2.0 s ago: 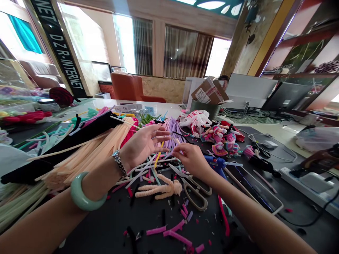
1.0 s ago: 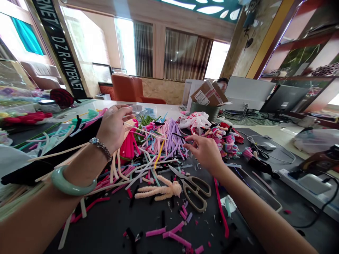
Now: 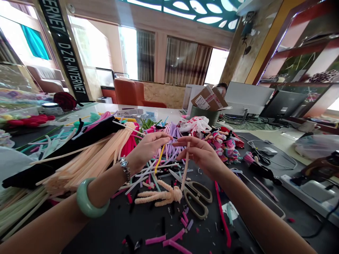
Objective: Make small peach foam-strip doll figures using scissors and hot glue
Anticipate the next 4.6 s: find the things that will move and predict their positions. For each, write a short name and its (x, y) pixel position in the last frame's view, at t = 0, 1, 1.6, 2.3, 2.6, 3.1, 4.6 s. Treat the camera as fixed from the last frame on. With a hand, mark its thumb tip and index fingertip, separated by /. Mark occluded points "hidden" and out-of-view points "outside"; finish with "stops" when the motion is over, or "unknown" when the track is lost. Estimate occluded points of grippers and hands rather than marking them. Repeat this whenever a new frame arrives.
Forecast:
long peach fuzzy strip: (186, 166) (175, 148) (175, 161) (169, 164) (169, 155) (176, 150) (157, 140)
left hand: (171, 138)/(174, 140) (176, 143)/(173, 146) (179, 156)/(175, 160) (174, 150)/(173, 152) (176, 157)/(175, 160) (177, 149)/(176, 151) (182, 171)/(183, 174)
right hand: (186, 148)/(179, 143) (174, 152)/(167, 155) (179, 158)/(179, 165) (176, 154)/(175, 162) (180, 157)/(177, 160) (178, 152)/(176, 155) (187, 164)/(185, 171)

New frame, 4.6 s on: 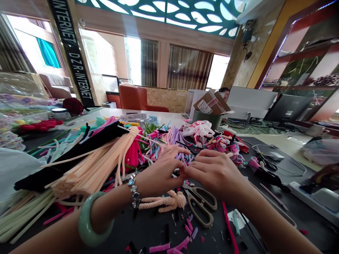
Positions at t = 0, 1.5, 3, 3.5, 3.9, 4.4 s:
long peach fuzzy strip: (162, 145) (175, 122) (188, 131) (188, 144) stops
gray-handled scissors: (198, 199) (207, 206) (193, 186) (192, 174) (188, 182) (189, 187)
left hand: (186, 176)/(188, 179) (165, 136)/(165, 142) (173, 150)/(174, 156) (173, 145)/(173, 149) (176, 146)/(174, 148) (178, 151)/(177, 154)
right hand: (191, 169)/(189, 176) (206, 206)/(213, 214) (183, 192)/(190, 186) (187, 180)/(193, 182) (190, 185)/(193, 190) (185, 168)/(184, 165)

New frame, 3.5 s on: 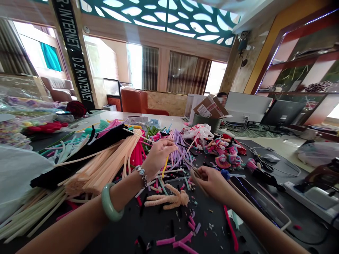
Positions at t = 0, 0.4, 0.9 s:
gray-handled scissors: (195, 173) (191, 181) (192, 185)
left hand: (178, 146)/(178, 150) (181, 146)/(178, 148) (182, 151)/(181, 153)
right hand: (191, 178)/(196, 180) (192, 184)/(196, 188) (188, 167)/(187, 165)

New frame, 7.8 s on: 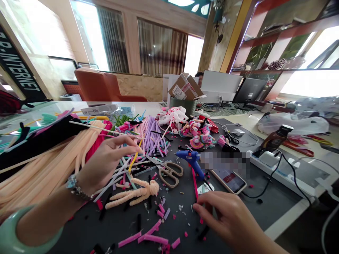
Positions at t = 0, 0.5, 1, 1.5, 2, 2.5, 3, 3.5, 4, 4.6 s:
small peach fuzzy piece: (139, 150) (162, 185) (163, 184) (162, 184) (163, 188) (157, 173) (154, 168) stops
blue hot glue gun: (191, 159) (191, 159) (191, 159) (191, 159) (191, 159) (191, 159) (189, 157) (186, 155) (185, 164) (183, 165)
left hand: (146, 152)/(142, 156) (165, 181)/(161, 185) (164, 179)/(161, 185) (161, 179)/(161, 189) (165, 180)/(162, 185) (158, 168)/(153, 174) (154, 164)/(147, 170) (153, 161)/(149, 166) (153, 160)/(149, 165) (154, 161)/(151, 166)
right hand: (196, 205)/(199, 209) (169, 191)/(165, 192) (166, 191)/(166, 194) (165, 193)/(165, 198) (167, 196)/(170, 196) (196, 179)/(209, 186) (188, 168)/(194, 167) (187, 163)/(189, 166) (189, 179)/(186, 172) (186, 178)/(188, 178)

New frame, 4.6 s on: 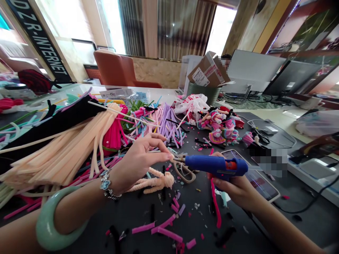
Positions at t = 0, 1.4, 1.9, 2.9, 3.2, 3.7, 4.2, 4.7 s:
small peach fuzzy piece: (172, 159) (171, 159) (170, 156) (167, 154) (168, 155) (173, 161) (180, 170) (182, 170)
blue hot glue gun: (218, 167) (217, 169) (212, 153) (205, 151) (205, 148) stops
left hand: (174, 154)/(170, 159) (173, 153)/(168, 157) (170, 151)/(167, 155) (167, 148)/(165, 154) (168, 147)/(165, 153) (173, 154)/(169, 158) (180, 164)/(175, 167) (182, 166)/(178, 169)
right hand: (210, 178)/(210, 177) (211, 177)/(212, 173) (207, 162)/(208, 163) (199, 157)/(206, 160) (209, 162)/(216, 152) (198, 173)/(195, 172) (187, 174)/(186, 174) (189, 172)/(187, 176)

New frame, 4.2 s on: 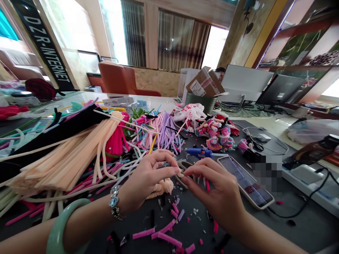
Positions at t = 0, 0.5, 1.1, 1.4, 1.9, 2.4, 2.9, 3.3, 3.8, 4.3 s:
left hand: (180, 168)/(175, 172) (182, 170)/(178, 173) (182, 172)/(178, 177) (181, 174)/(178, 179) (180, 174)/(178, 180) (181, 176)/(179, 181) (179, 176)/(178, 183) stops
right hand: (186, 178)/(185, 177) (188, 176)/(186, 180) (189, 176)/(187, 181) (189, 177)/(187, 181) (188, 178)/(187, 182) (187, 180)/(186, 185) (186, 180)/(184, 184) (186, 179)/(182, 183) (186, 180)/(181, 180) (188, 181)/(184, 182)

